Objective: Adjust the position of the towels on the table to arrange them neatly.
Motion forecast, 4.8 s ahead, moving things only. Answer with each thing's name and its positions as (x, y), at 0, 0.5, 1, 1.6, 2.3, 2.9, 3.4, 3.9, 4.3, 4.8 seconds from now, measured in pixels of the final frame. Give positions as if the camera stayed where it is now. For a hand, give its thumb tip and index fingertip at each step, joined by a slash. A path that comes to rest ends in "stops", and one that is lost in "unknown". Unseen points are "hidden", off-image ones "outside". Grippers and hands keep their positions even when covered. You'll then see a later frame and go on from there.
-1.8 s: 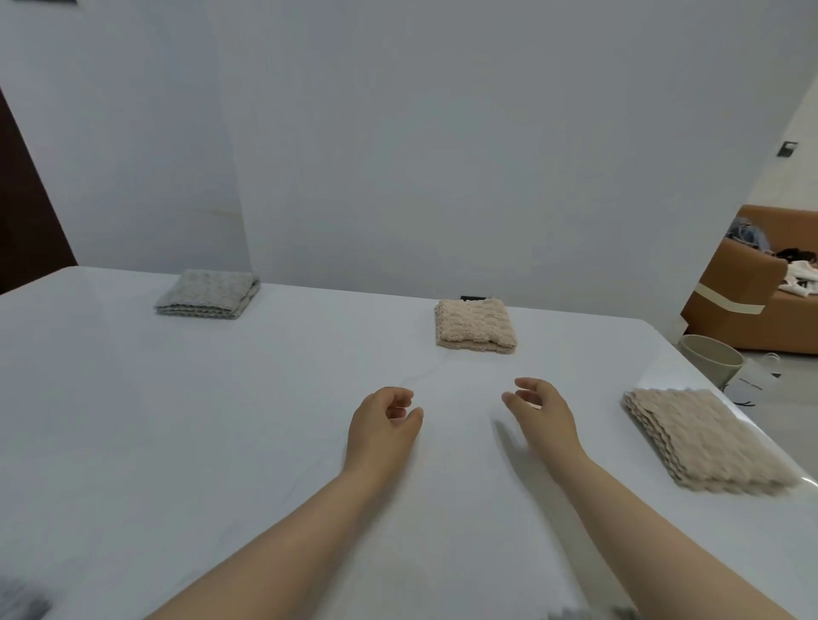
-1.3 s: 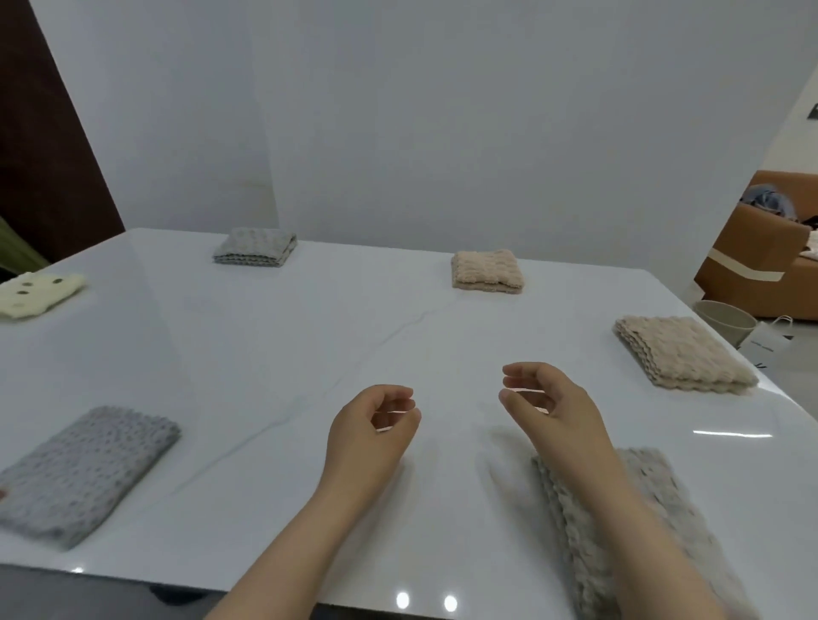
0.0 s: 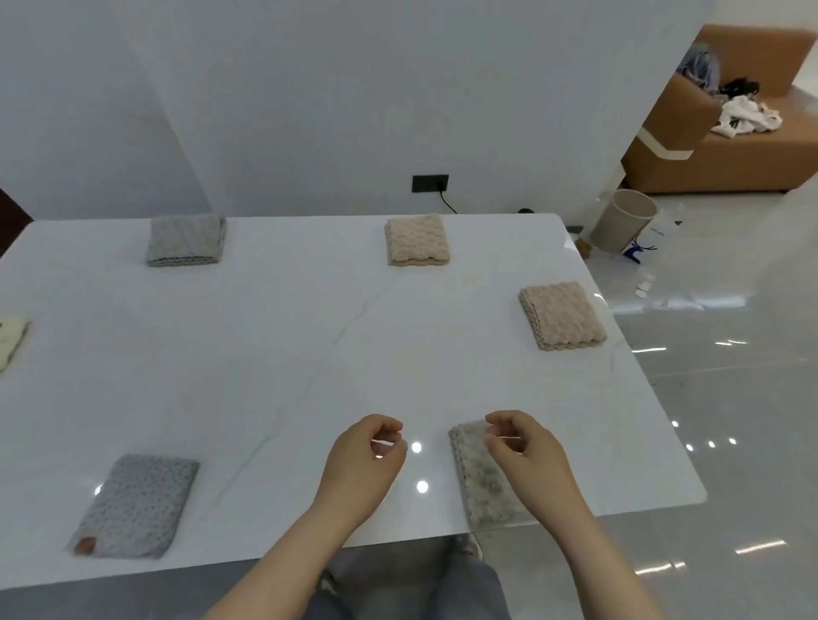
gray textured folded towel: (488, 476) (488, 476) (488, 476) (488, 476) (463, 477) (462, 478) (460, 463) stops
left hand: (400, 438)/(403, 423) (469, 459)/(464, 446) (443, 468)/(431, 457) (476, 467)/(444, 469) (445, 475)/(435, 495) (443, 480)/(433, 489) (440, 464)/(433, 472) (434, 466)/(417, 455) (433, 465)/(411, 453) (464, 483)/(450, 443)
right hand: (490, 435)/(485, 418) (573, 430)/(565, 415) (543, 446)/(542, 429) (538, 460)/(543, 444) (500, 471)/(503, 446) (501, 475)/(509, 454) (499, 460)/(505, 443) (493, 455)/(499, 446) (493, 453)/(499, 448) (490, 461)/(497, 446)

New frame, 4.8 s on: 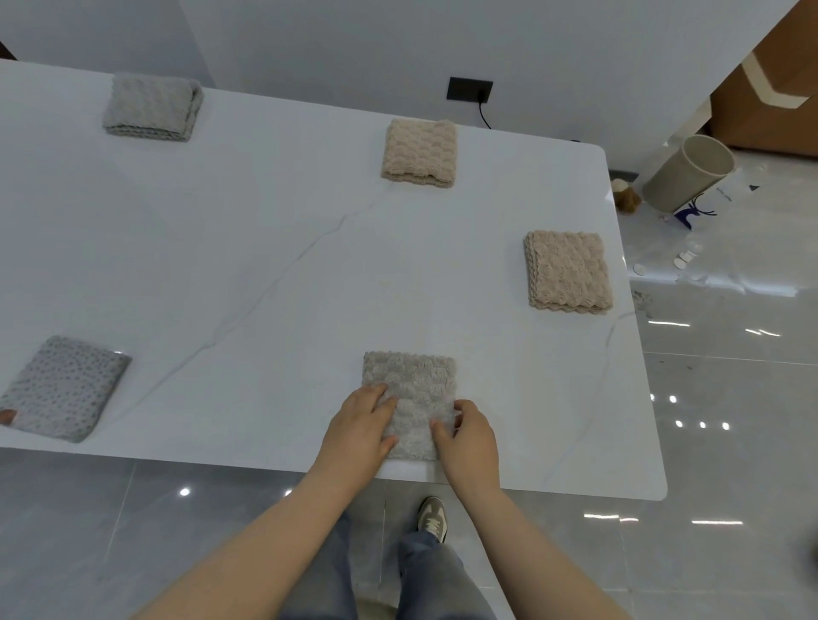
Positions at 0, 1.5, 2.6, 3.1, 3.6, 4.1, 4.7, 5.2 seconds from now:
gray speckled towel with brown tag: (63, 389) (63, 389) (63, 389) (59, 387) (55, 387) (43, 354) (51, 360) (51, 360)
left hand: (398, 432)/(396, 388) (212, 379)/(216, 363) outside (3, 370)/(12, 365) (20, 378)/(9, 386) (9, 353)/outside (11, 356)/outside outside
right hand: (433, 416)/(447, 401) (271, 362)/(279, 344) (73, 389)/(98, 374) (85, 392)/(111, 379) (81, 390)/(78, 389) (73, 353)/(66, 355) (83, 360)/(90, 361) (49, 333)/(81, 325)

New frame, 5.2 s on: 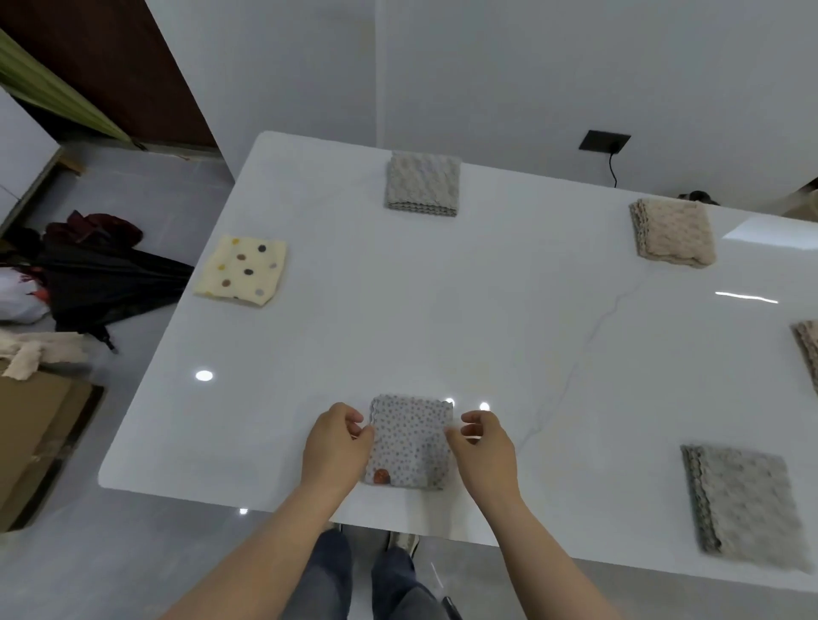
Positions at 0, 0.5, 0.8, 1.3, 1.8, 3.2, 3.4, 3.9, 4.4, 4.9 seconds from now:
left hand: (368, 423)/(361, 418) (291, 405)/(286, 397) (171, 430)/(172, 419) (107, 426)/(112, 418) (37, 361)/(39, 354) (164, 188)/(175, 188) (185, 194)/(205, 196) (238, 225)/(261, 221) (255, 238)/(241, 226) (242, 245)/(255, 242)
right hand: (450, 424)/(461, 413) (362, 389)/(372, 377) (243, 427)/(259, 414) (188, 439)/(206, 426) (118, 378)/(140, 369) (175, 272)/(197, 287) (179, 272)/(198, 291) (221, 280)/(227, 296) (238, 265)/(236, 277) (233, 281)/(225, 285)

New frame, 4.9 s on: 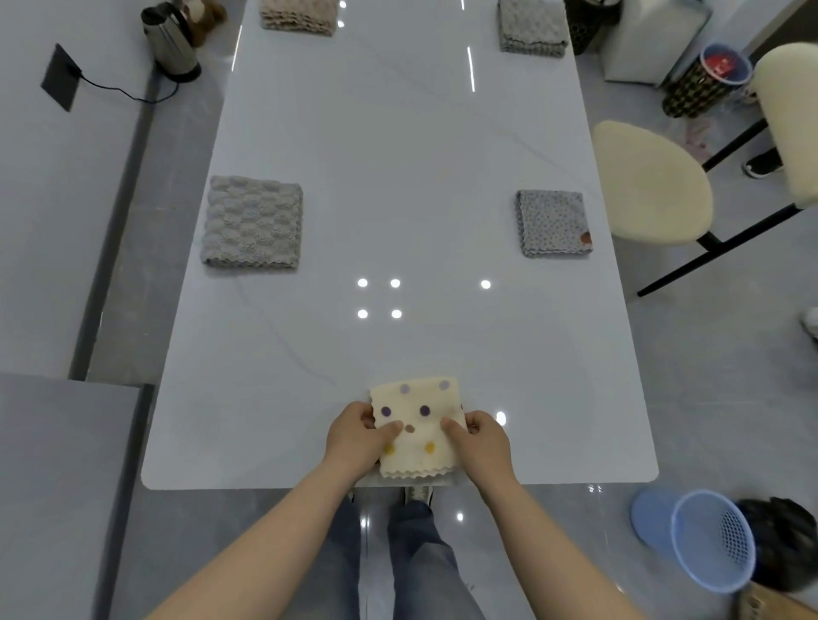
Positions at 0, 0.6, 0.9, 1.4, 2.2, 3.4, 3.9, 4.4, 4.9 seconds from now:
left hand: (399, 422)/(382, 414) (389, 420)/(369, 411) (387, 420)/(370, 411) (394, 421)/(380, 415) (396, 414)/(377, 408) (165, 377)/(163, 370) (112, 298)/(110, 292) (149, 247)/(157, 246) (202, 201)/(205, 201)
right hand: (446, 418)/(453, 427) (441, 421)/(452, 426) (443, 422)/(452, 419) (456, 422)/(460, 424) (455, 412)/(458, 398) (245, 377)/(252, 369) (195, 330)/(207, 325) (208, 308)/(219, 307) (233, 275)/(244, 277)

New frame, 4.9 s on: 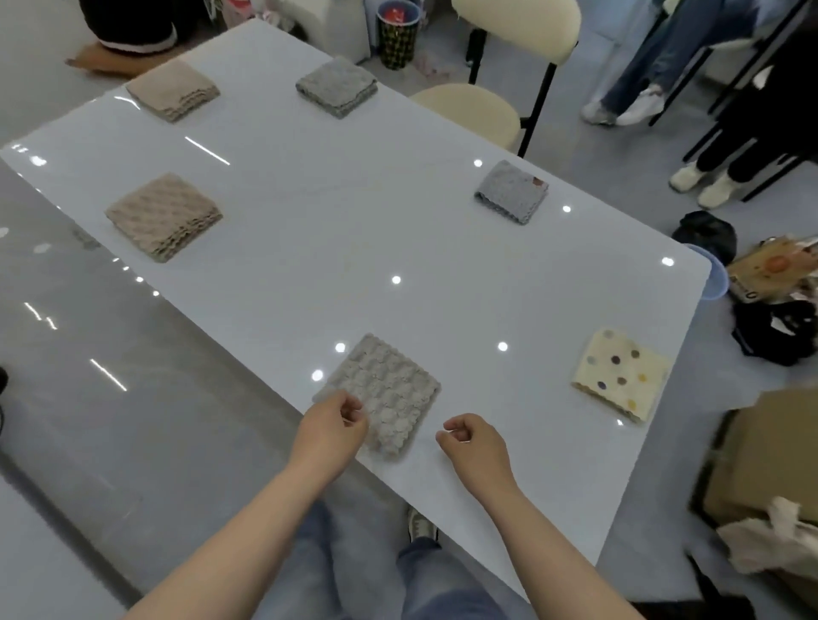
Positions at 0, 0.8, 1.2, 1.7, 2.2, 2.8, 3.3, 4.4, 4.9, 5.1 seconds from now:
gray textured folded towel: (381, 394) (381, 394) (380, 388) (382, 382) (381, 381) stops
left hand: (359, 413)/(363, 410) (337, 378)/(329, 373) (339, 378)/(334, 377) (341, 371)/(337, 372) (340, 369)/(335, 370) (319, 356)/(321, 349) (320, 366)/(320, 355) (330, 370)/(323, 367) (296, 363)/(296, 354) (263, 357)/(267, 351)
right hand: (443, 431)/(445, 424) (395, 430)/(416, 430) (395, 426)/(406, 425) (396, 420)/(405, 417) (396, 419)/(402, 417) (386, 401)/(397, 392) (395, 412)/(420, 405) (393, 408)/(403, 403) (369, 400)/(379, 385) (329, 391)/(339, 377)

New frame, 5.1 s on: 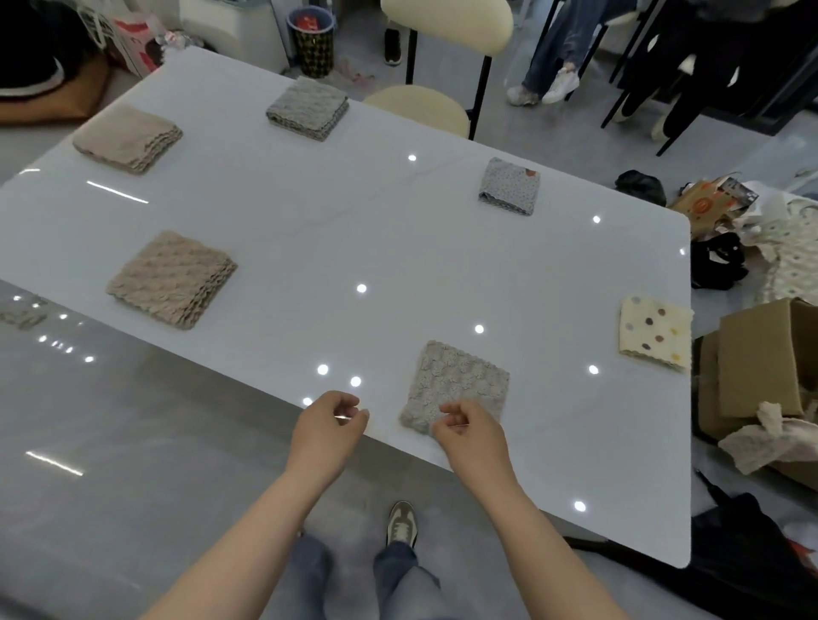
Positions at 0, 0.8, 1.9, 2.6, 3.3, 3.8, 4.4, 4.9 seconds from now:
left hand: (361, 405)/(358, 397) (153, 382)/(156, 378) (87, 249)/(97, 250) (130, 269)/(129, 269) (122, 267)/(120, 271) (125, 267)/(121, 268) (129, 264)/(121, 269) (128, 262)/(132, 262)
right hand: (438, 420)/(439, 403) (219, 385)/(229, 374) (167, 285)/(187, 287) (179, 281)/(193, 281) (176, 288)/(199, 280) (180, 287)/(199, 278) (184, 286)/(200, 278) (179, 279)/(220, 269)

